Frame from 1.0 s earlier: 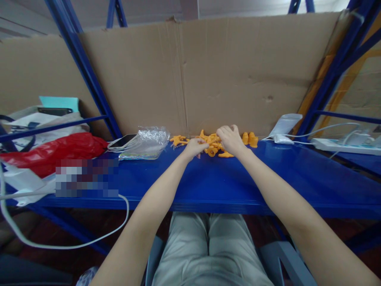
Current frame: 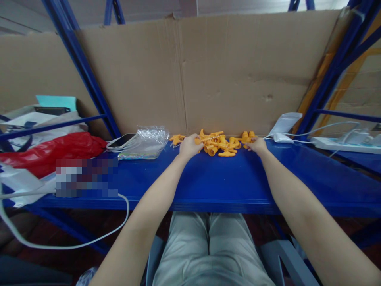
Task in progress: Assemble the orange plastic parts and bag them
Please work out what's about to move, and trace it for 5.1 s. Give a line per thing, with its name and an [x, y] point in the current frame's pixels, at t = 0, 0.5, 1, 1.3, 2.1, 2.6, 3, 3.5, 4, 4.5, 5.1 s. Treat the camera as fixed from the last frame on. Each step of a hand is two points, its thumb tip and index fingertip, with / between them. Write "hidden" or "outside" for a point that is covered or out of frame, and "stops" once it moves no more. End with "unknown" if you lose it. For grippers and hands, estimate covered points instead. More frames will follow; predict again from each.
orange T-handle corkscrew: [202, 141] [203, 142] [208, 139] [215, 130] [194, 133] [183, 139] [183, 140] [184, 140] [184, 139] [184, 139] hidden
orange T-handle corkscrew: hidden hidden hidden hidden hidden hidden hidden hidden hidden [203, 142] [200, 134]
left hand: [201, 144]/[200, 140] [203, 145]/[203, 141] [205, 144]/[213, 140] [212, 140]/[214, 137] [202, 140]/[202, 143] [183, 142]/[185, 143] [186, 142]/[187, 144] [188, 145]/[187, 141] [197, 146]/[198, 148] [200, 148]/[201, 149] [199, 140]/[202, 132]
right hand: [245, 145]/[248, 139] [248, 140]/[247, 136] [205, 146]/[216, 149] [209, 133]/[215, 140] [214, 138]/[216, 142] [216, 141]/[216, 146] [216, 140]/[216, 146] [219, 140]/[217, 144] [222, 142]/[218, 141] [220, 145]/[219, 141] [214, 140]/[213, 133]

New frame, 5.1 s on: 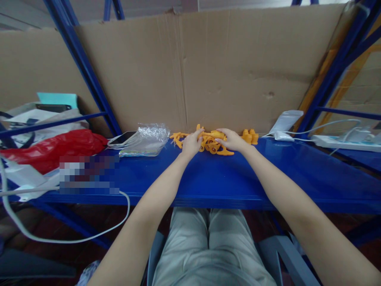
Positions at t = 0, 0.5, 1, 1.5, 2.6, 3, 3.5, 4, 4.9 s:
left hand: [200, 137]/[203, 130] [198, 133]/[203, 125] [202, 138]/[209, 130] [206, 139]/[211, 133] [204, 138]/[208, 132] [211, 139]/[210, 133] [205, 139]/[210, 135] stops
right hand: [215, 138]/[214, 131] [215, 125]/[216, 134] [212, 146]/[215, 149] [221, 141]/[221, 137] [217, 137]/[216, 135] [222, 133]/[218, 132] [216, 138]/[212, 134] [216, 141]/[211, 136] [222, 139]/[221, 135]

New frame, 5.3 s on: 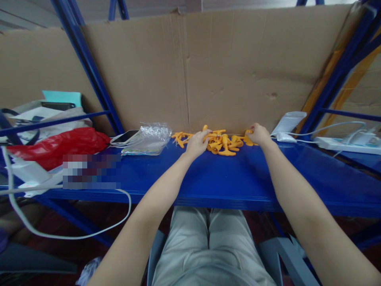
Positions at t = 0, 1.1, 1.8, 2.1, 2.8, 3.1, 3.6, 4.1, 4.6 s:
orange T-handle corkscrew: [206, 132] [207, 132] [217, 127] [220, 126] [207, 122] [187, 132] [185, 136] stops
orange plastic cap: [251, 133] [258, 143] stops
left hand: [206, 138]/[211, 132] [208, 140]/[214, 129] [215, 137]/[208, 126] [218, 138]/[211, 129] [210, 136]/[209, 137] [192, 138]/[194, 139] [188, 139]/[186, 136] [190, 139]/[186, 133] [188, 142]/[189, 141]
right hand: [247, 133]/[249, 128] [258, 136]/[258, 131] [212, 135]/[220, 136] [214, 131]/[221, 131] [217, 132]/[217, 127] [216, 141]/[213, 137] [214, 153]/[210, 149] [214, 153]/[211, 149] [218, 152]/[213, 149]

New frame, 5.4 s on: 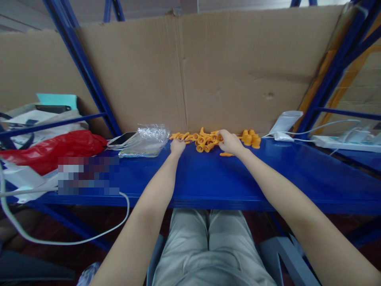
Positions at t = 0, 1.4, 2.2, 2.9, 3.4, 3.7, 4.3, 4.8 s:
orange plastic cap: [220, 138] [224, 124] [218, 142] [221, 139] [221, 136] [220, 137] [222, 136] [230, 133]
left hand: [183, 142]/[185, 143] [207, 136]/[203, 129] [200, 139]/[206, 132] [202, 140]/[208, 134] [206, 140]/[207, 134] [205, 140]/[207, 135] [210, 139]/[207, 134] [204, 139]/[201, 134]
right hand: [222, 142]/[216, 136] [222, 129]/[218, 117] [212, 142]/[209, 139] [217, 140]/[213, 136] [219, 138]/[216, 133] [218, 138]/[215, 136] [220, 138]/[218, 134] [230, 132]/[227, 129]

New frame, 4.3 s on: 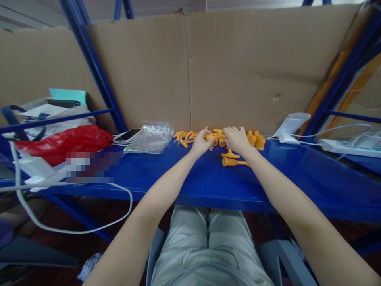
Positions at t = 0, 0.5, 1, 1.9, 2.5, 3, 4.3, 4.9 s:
orange T-handle corkscrew: [208, 136] [204, 137] [203, 138] [204, 138] [203, 135] [204, 140] [190, 135] [190, 134]
orange plastic cap: [226, 136] [235, 133] [259, 139] [256, 141] [253, 143] [253, 143] hidden hidden
orange T-handle corkscrew: [245, 164] [245, 164] [245, 164] [245, 164] hidden hidden [249, 163] [233, 162]
orange plastic cap: [227, 162] [227, 162] [227, 162] [227, 162] [227, 162] [227, 162] [228, 162] [223, 144]
left hand: [214, 139]/[211, 133] [208, 138]/[205, 133] [207, 138]/[204, 133] [208, 138]/[207, 133] [207, 135]/[205, 128] [210, 138]/[210, 132] [190, 136]/[189, 136] [193, 137]/[190, 133]
right hand: [225, 137]/[222, 134] [234, 132]/[231, 130] [255, 139]/[255, 137] [255, 140]/[253, 140] [209, 145]/[204, 137] [213, 142]/[213, 133] [219, 160]/[227, 156] [215, 149]/[221, 149]

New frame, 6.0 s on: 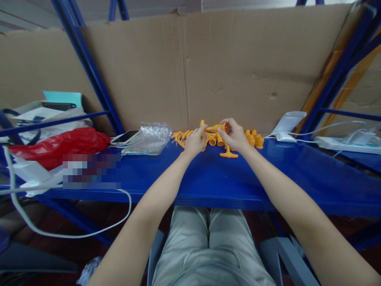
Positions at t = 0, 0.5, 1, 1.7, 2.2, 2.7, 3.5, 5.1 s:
orange T-handle corkscrew: [204, 127] [203, 133] [205, 137] stops
orange plastic cap: [226, 127] [225, 132] [224, 138] [223, 138] [227, 138] [229, 138] [237, 136] hidden
left hand: [206, 134]/[208, 126] [206, 137]/[207, 132] [205, 141]/[208, 136] stops
right hand: [217, 128]/[218, 124] [225, 135]/[220, 131] [219, 139]/[219, 138] [218, 140]/[218, 136] [225, 141]/[224, 138] [225, 140]/[227, 138] [236, 139]/[236, 136] unknown

